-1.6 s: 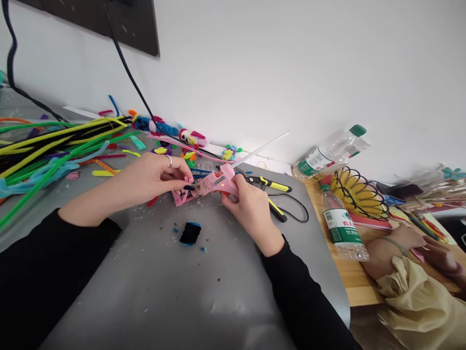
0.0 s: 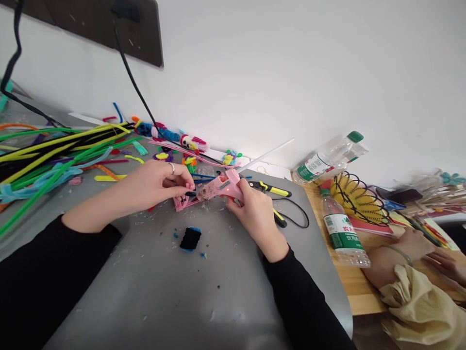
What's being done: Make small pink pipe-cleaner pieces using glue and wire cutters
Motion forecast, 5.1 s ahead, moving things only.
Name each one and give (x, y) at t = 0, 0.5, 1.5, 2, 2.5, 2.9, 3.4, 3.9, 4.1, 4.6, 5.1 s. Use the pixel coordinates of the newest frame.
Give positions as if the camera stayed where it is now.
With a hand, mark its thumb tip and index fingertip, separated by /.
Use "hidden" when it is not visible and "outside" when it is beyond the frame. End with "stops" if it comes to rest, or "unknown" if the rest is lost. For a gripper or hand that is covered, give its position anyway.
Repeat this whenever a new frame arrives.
pink hot glue gun: (225, 186) (228, 185) (234, 183) (237, 182) (241, 182) (243, 181) (244, 181) (255, 174) (258, 172) (248, 173) (248, 174)
folded pink pipe cleaner: (190, 204) (191, 203) (190, 203) (191, 203) (191, 202) (191, 202) (191, 203) (191, 202) (193, 202) (201, 203) (210, 190)
right hand: (233, 197)/(235, 195) (236, 199)/(238, 195) (243, 197)/(242, 191) (246, 196)/(246, 193) (249, 194)/(248, 190) (249, 193)/(251, 191) (251, 194)/(251, 190) (256, 186)/(263, 188) (254, 183)/(265, 180) (248, 180)/(255, 176) (231, 189)/(226, 185)

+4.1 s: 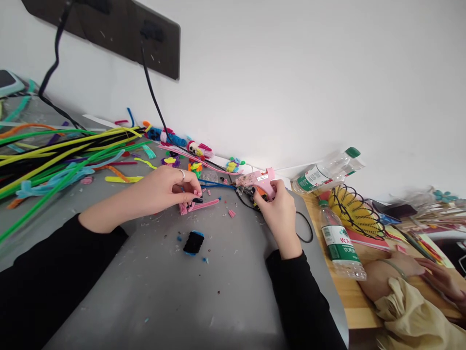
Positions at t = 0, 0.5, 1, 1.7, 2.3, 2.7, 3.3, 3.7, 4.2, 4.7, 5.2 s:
pink hot glue gun: (261, 180) (250, 181) stops
folded pink pipe cleaner: (199, 206) (207, 207) (217, 195) (220, 201) (222, 204) (222, 207) (220, 204) (219, 199) stops
left hand: (200, 198)/(196, 198) (201, 198)/(199, 199) (199, 187)/(197, 188) (201, 195)/(201, 198) (201, 191)/(202, 199) (208, 194)/(204, 203) (203, 198)/(214, 197) (208, 200)/(217, 194) (210, 197)/(215, 198) (209, 194)/(215, 200) (213, 193)/(218, 200)
right hand: (256, 191)/(267, 188) (251, 188)/(256, 184) (236, 196)/(231, 191) (230, 206)/(227, 208) (228, 213)/(224, 205) (223, 216)/(222, 206) (224, 208)/(224, 205) (226, 202)/(226, 201) (226, 202)/(222, 196) (227, 200)/(224, 201) (229, 199)/(225, 202)

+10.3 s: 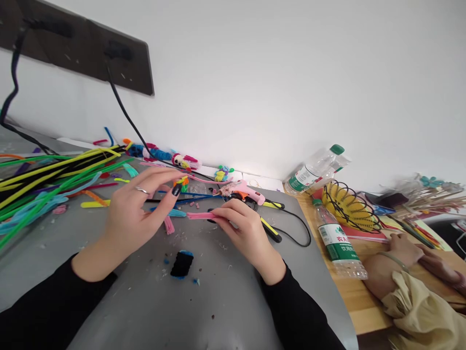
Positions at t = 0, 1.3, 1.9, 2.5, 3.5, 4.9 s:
left hand: (174, 187)/(186, 177) (172, 187)/(178, 174) (172, 184)/(181, 179) (175, 192)/(176, 208) (198, 211)/(204, 217) (200, 210)/(206, 215)
right hand: (216, 215)/(209, 215) (224, 210)/(214, 207) (222, 212)/(212, 209) (222, 213)/(213, 210) (217, 216)/(209, 214) (216, 215)/(210, 215)

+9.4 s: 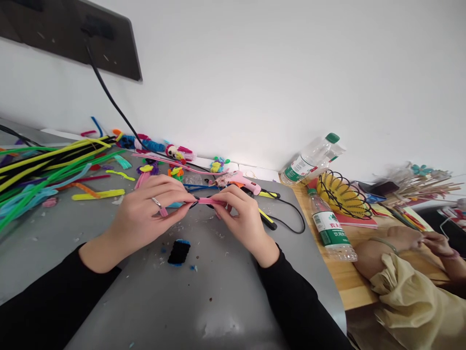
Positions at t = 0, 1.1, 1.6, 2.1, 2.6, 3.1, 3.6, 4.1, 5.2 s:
right hand: (214, 201)/(208, 203) (211, 204)/(205, 197) (215, 202)/(209, 203) (215, 200)/(210, 204) (217, 201)/(211, 205) (219, 198)/(212, 202) (212, 201)/(210, 193) (212, 200)/(208, 201) (209, 206)/(205, 207)

